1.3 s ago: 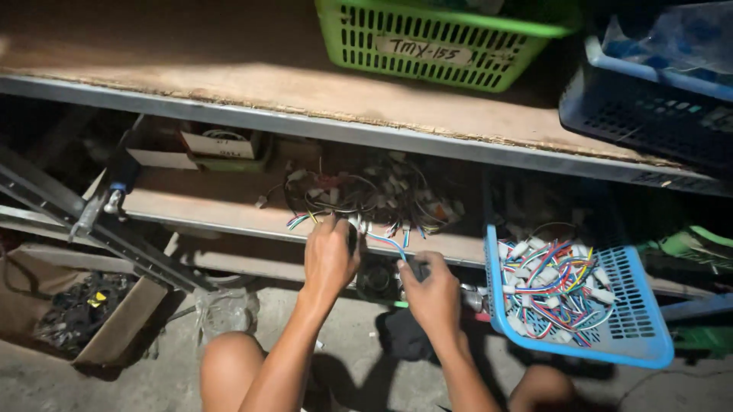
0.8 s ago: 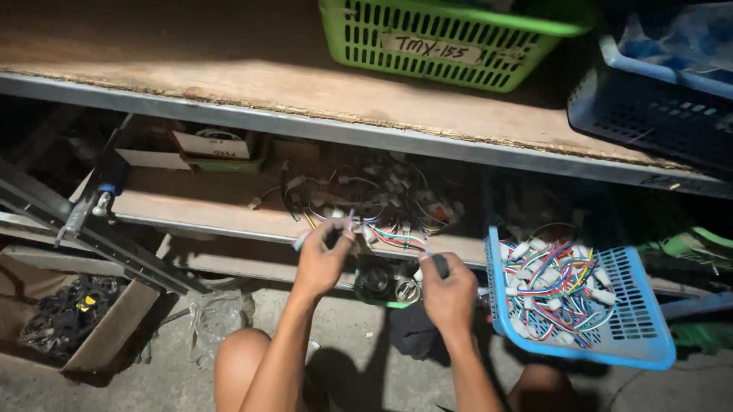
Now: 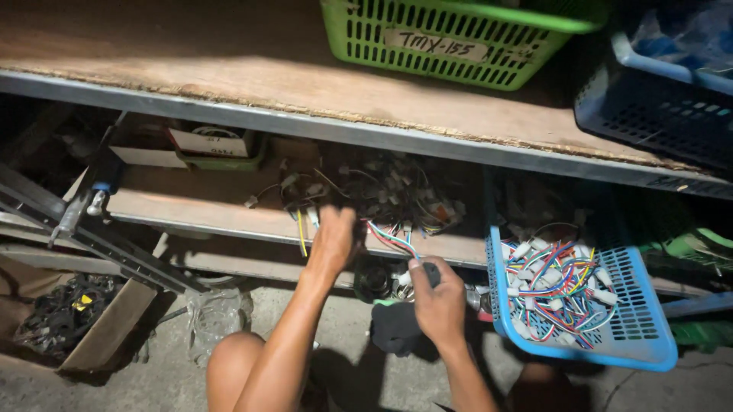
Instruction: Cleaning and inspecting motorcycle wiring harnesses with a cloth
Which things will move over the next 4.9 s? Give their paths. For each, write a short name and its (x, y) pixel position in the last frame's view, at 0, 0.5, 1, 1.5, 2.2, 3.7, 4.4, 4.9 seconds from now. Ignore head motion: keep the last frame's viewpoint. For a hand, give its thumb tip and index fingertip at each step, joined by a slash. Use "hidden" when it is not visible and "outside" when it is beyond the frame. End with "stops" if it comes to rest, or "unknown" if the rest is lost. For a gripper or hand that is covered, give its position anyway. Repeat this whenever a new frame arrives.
small dark cloth: (431, 275) (472, 294) (448, 292) (439, 294) (413, 294) (424, 290) (424, 294) (425, 299)
multicolored wire harness with white connectors: (392, 239) (438, 240) (424, 238) (422, 238) (378, 235) (329, 218) (405, 264) (367, 237)
multicolored wire harness with white connectors: hidden hidden hidden (333, 202) (374, 220) (316, 226) (388, 268) (367, 254)
left hand: (352, 239)/(348, 218) (342, 215)/(328, 221) (292, 192)/(302, 204) (335, 226)/(339, 227) (392, 265)/(399, 264) (340, 246)/(329, 249) (381, 275)/(388, 251) (387, 265)/(392, 270)
right hand: (416, 265)/(413, 269) (456, 281)/(451, 279) (435, 279)/(431, 276) (423, 281)/(420, 277) (396, 287)/(396, 280) (407, 276)/(401, 266) (400, 282)/(401, 279) (407, 281)/(397, 278)

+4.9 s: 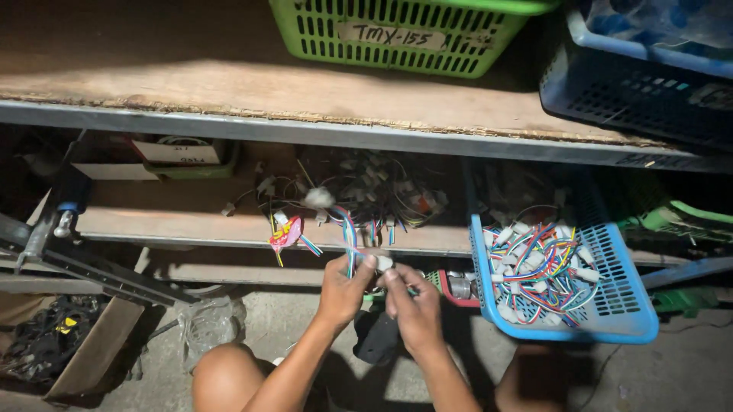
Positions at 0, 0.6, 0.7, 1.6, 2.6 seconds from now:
small dark cloth: (412, 292) hidden hidden (408, 234) (449, 295)
multicolored wire harness with white connectors: (349, 235) (373, 243) (372, 245) (325, 230) (364, 236)
multicolored wire harness with white connectors: (350, 252) (362, 248) (361, 248) (320, 229) (356, 238)
yellow and black wire harness: hidden hidden hidden (387, 235) (419, 237)
left hand: (371, 261)/(378, 266) (376, 268)/(375, 288) (377, 274)/(376, 289) (347, 242)/(357, 242) (388, 267)/(393, 253)
right hand: (394, 276)/(383, 273) (381, 294)/(379, 279) (377, 295)/(372, 280) (396, 229)/(404, 230) (435, 276)/(434, 270)

